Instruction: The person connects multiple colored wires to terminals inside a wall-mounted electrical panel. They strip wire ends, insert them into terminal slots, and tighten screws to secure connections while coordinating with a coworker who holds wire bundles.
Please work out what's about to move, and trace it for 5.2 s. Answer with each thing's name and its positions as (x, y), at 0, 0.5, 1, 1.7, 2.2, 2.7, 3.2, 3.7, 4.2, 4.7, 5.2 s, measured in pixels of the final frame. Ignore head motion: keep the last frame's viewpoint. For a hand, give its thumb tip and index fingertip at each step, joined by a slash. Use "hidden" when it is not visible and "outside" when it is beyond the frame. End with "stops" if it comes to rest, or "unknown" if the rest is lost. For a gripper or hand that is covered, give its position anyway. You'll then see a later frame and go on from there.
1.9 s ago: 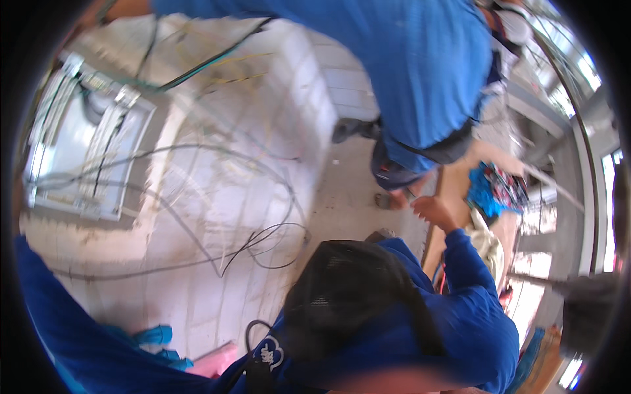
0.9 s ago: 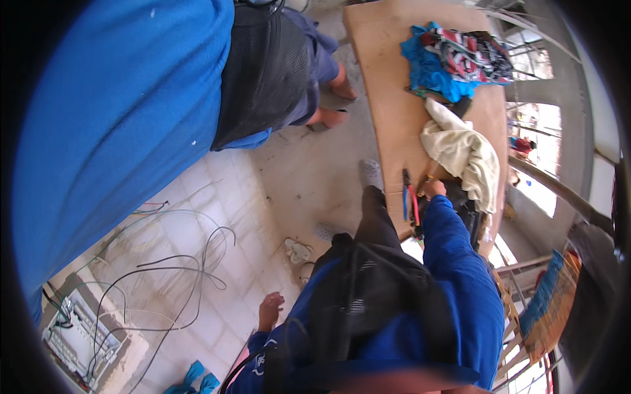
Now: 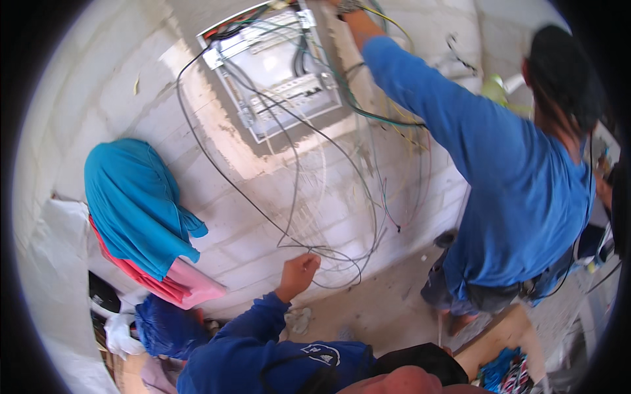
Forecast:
yellow and black screwdriver: hidden (269, 81) (260, 21) (262, 33) (265, 32) (263, 32) (261, 24) (256, 46) (257, 55) (247, 61) (247, 62)
long black wire: (298, 177) (298, 177) (298, 177) (310, 140) (314, 133) (313, 137) (303, 140) (302, 139) (295, 141) stops
left hand: (316, 261)/(316, 261) (260, 104)/(255, 97) (264, 62)/(236, 66) (238, 53)/(238, 51) (239, 53)/(227, 52) (239, 54)/(228, 51) (242, 53)/(231, 50) (243, 53)/(241, 45) (259, 76)/(259, 69) (229, 71)/(227, 58) (215, 47)/(203, 10)
right hand: (434, 350)/(438, 346) (271, 90)/(271, 72) (260, 20)/(262, 17) (260, 41)/(258, 32) (264, 39)/(262, 30) (261, 38)/(258, 28) (240, 31)/(249, 30) (254, 53)/(255, 40) (254, 61)/(258, 50) (248, 62)/(245, 57) (248, 63)/(245, 64)

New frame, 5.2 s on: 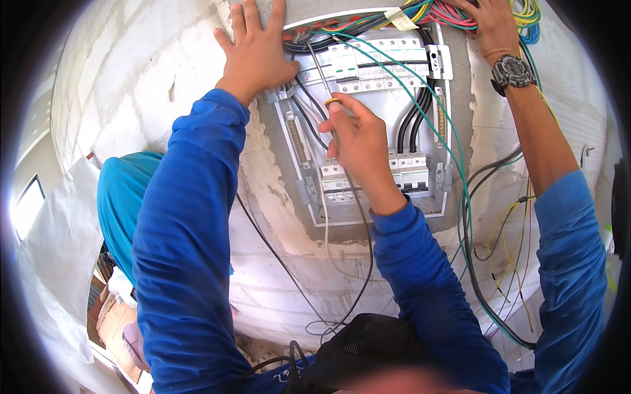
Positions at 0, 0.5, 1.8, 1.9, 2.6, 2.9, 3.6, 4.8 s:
yellow and black screwdriver: (332, 101) (323, 94) (355, 111) (353, 114) (338, 111) (352, 64) (309, 42) (325, 29)
long black wire: (368, 236) (368, 236) (368, 236) (368, 236) (368, 236) (368, 236) (368, 236) (354, 260)
left hand: (287, 61)/outside (287, 52)/outside (290, 51)/outside (292, 52)/outside (289, 44)/outside (291, 43)/outside (297, 40)/outside (333, 96)/(324, 83)
right hand: (332, 106)/(329, 102) (323, 98)/(320, 97) (350, 120)/(363, 112) (349, 122)/(362, 115) (343, 127)/(347, 103) (368, 83)/(362, 60) (343, 67)/(352, 54) (364, 25)/(362, 17)

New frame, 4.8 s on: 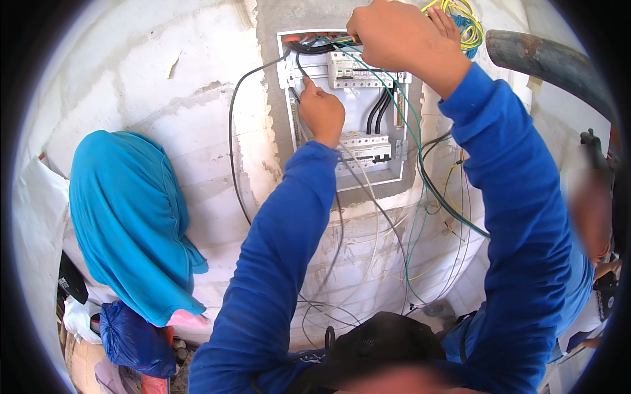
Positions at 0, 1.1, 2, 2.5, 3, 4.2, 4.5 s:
yellow and black screwdriver: (350, 41) hidden (392, 241) (364, 262) (358, 269) (353, 62) (342, 51)
long black wire: (341, 222) (363, 216) (370, 222) (357, 217) stops
left hand: (316, 90)/(306, 80) (317, 83)/(305, 72) (305, 81)/(294, 76) (289, 54)/outside (283, 37)/outside stops
right hand: (379, 46)/(376, 40) (354, 55)/(350, 50) (395, 251)/(392, 233) (372, 272)/(364, 255) (367, 279)/(358, 265) (360, 66)/(359, 62) (367, 64)/(367, 61)

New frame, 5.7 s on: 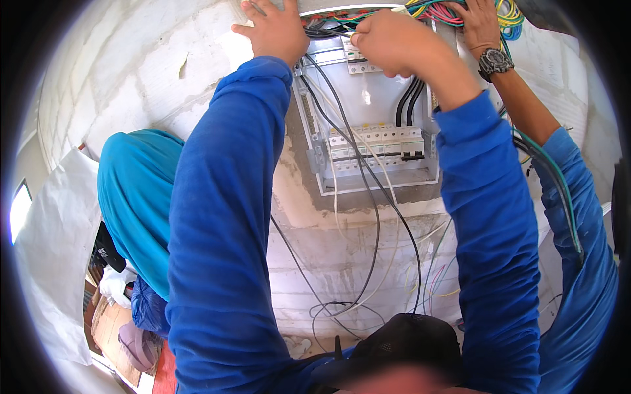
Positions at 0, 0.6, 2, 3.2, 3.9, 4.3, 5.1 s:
yellow and black screwdriver: (354, 39) (347, 55) (397, 256) (455, 308) outside outside hidden
left hand: (292, 23)/outside (289, 23)/outside (281, 50)/outside (360, 321)/(359, 319) (319, 383)/(317, 382) (275, 377)/(273, 377) (312, 375)/(310, 375)
right hand: (369, 55)/(377, 50) (346, 57)/(357, 60) (399, 269)/(394, 246) (456, 317)/(447, 308) outside outside outside

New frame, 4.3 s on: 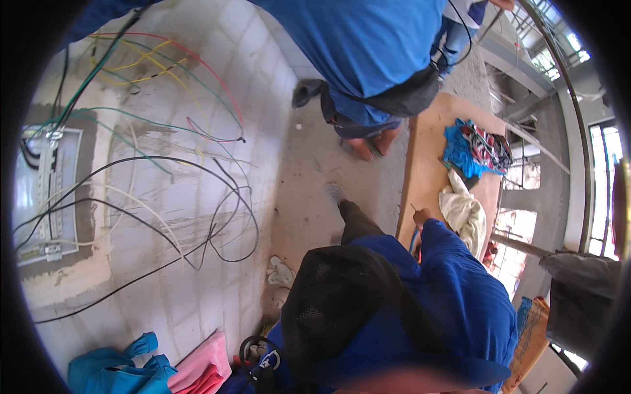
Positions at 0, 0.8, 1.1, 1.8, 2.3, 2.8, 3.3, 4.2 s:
long black wire: (138, 219) (138, 219) (138, 219) (138, 219) (121, 236) (110, 187) (176, 214) (171, 174)
left hand: (294, 306)/(295, 307) (292, 269)/(294, 271) (297, 294)/(300, 295) (321, 306)/(326, 304) (211, 316)/(205, 315) (222, 304)/(214, 299) (243, 308)/(247, 307) (246, 320)/(257, 314)
right hand: (416, 221)/(419, 221) (343, 194)/(348, 192) (329, 177)/(335, 178) (118, 246)/(103, 234) (153, 250)/(133, 239) (93, 199)/(83, 177) (158, 269)/(111, 254) (244, 233)/(206, 233)

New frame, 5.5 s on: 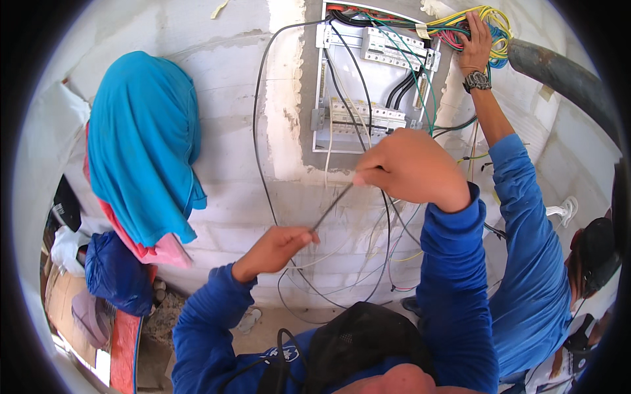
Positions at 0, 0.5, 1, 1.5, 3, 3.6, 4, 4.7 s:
long black wire: (387, 222) (528, 146) (547, 123) (541, 91) (503, 111) (512, 159) (497, 104) (476, 180)
left hand: (306, 235)/(311, 240) (305, 90)/(294, 76) (347, 83)/(326, 69) (362, 65)/(321, 61) (369, 63)/(340, 65) (335, 62)/(336, 63) (362, 90)/(370, 93) (342, 102)/(350, 110)
right hand: (366, 174)/(369, 175) (388, 31)/(395, 33) outside outside (334, 21)/(335, 19) (401, 16)/(398, 4) (347, 10)/(348, 8) (421, 47)/(416, 43)

